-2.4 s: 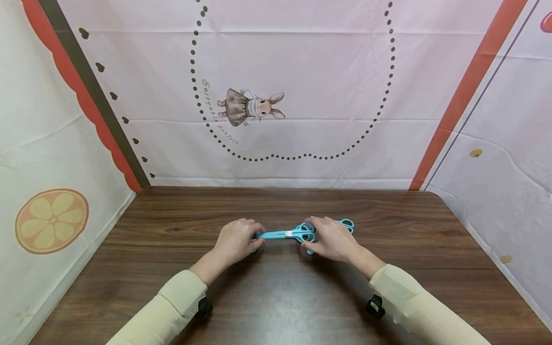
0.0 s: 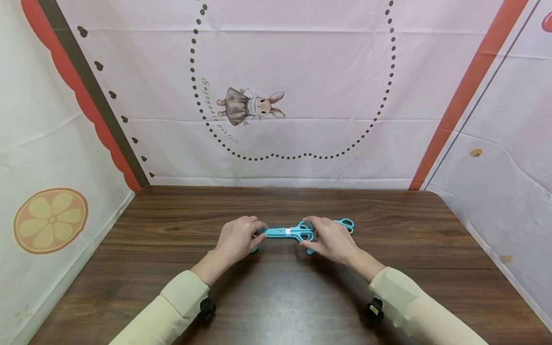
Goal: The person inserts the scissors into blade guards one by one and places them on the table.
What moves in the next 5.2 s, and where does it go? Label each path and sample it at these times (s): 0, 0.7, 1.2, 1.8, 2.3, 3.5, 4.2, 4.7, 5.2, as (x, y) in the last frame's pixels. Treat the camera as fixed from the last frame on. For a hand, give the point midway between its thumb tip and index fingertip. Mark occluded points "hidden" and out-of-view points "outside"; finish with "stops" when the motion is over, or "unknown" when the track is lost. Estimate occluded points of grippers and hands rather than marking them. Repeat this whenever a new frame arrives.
blue-handled scissors: (295, 231) (294, 232) (293, 232) (292, 236) (288, 243) (277, 255) stops
blue blade guard: (273, 232) (274, 232) (275, 233) (273, 237) (269, 245) (257, 259) stops
left hand: (263, 234) (265, 234) (266, 235) (264, 240) (259, 248) (246, 263) stops
right hand: (299, 233) (297, 233) (295, 233) (293, 238) (289, 245) (279, 256) (279, 256) (279, 256) (280, 252)

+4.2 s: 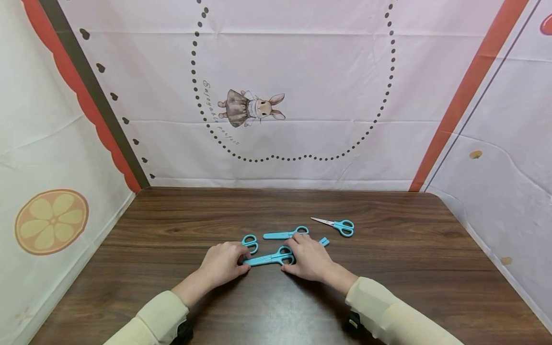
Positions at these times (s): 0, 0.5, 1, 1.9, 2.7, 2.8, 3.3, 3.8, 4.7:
left hand: (246, 265) (246, 265) (246, 262) (270, 254) (294, 250) (296, 250) (305, 250) (308, 251) (309, 255)
right hand: (279, 257) (279, 257) (280, 253) (296, 239) (317, 224) (319, 223) (326, 222) (335, 222) (339, 226)

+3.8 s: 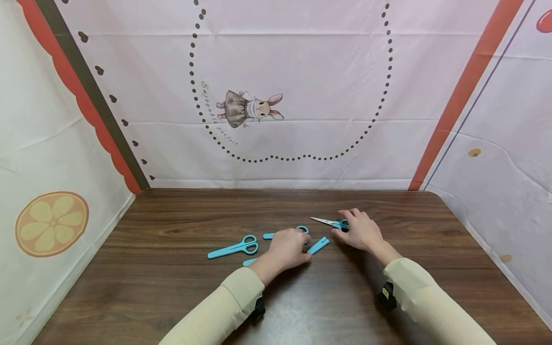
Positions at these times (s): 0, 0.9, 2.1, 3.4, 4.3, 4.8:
blue-handled scissors: (335, 224) (335, 224) (334, 223) (333, 222) (326, 226) (321, 228)
blue blade guard: (318, 245) (319, 245) (321, 247) (320, 247) (300, 239) (282, 236)
left hand: (308, 251) (309, 255) (306, 252) (303, 250) (285, 242) (269, 238)

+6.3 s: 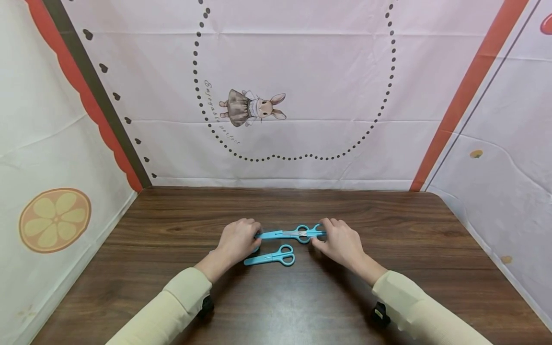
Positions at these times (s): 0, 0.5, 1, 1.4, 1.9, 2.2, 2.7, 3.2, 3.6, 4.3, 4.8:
blue blade guard: (270, 235) (273, 235) (277, 235) (279, 235) stops
left hand: (256, 237) (259, 237) (263, 238) (264, 237) (268, 235) (268, 236) (268, 237) (269, 235) stops
right hand: (314, 232) (310, 233) (308, 232) (306, 232) (307, 232) (308, 232) (306, 232) stops

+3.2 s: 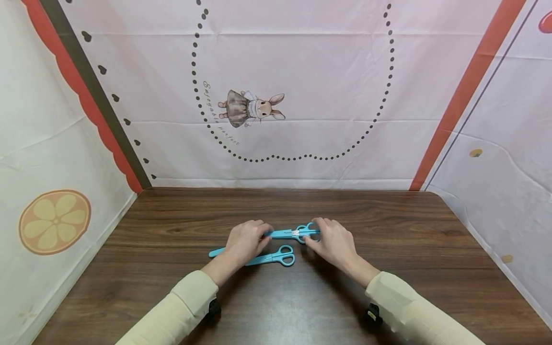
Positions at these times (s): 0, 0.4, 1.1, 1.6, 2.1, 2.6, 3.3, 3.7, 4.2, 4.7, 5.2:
blue-handled scissors: (302, 233) (302, 232) (302, 234) (301, 233) (300, 231) (301, 235) (305, 236) (310, 235) (317, 234) (324, 237) (331, 241)
blue blade guard: (280, 234) (281, 233) (282, 235) (281, 234) (282, 233) (284, 236) (288, 238) (292, 238) (299, 237) (306, 240) (313, 245)
left hand: (268, 236) (269, 235) (271, 236) (272, 235) (273, 236) (275, 238) (278, 241) (282, 241) (290, 240) (298, 242) (303, 246)
right hand: (306, 231) (305, 231) (304, 231) (302, 232) (301, 230) (303, 234) (308, 235) (312, 234) (320, 233) (328, 234) (333, 240)

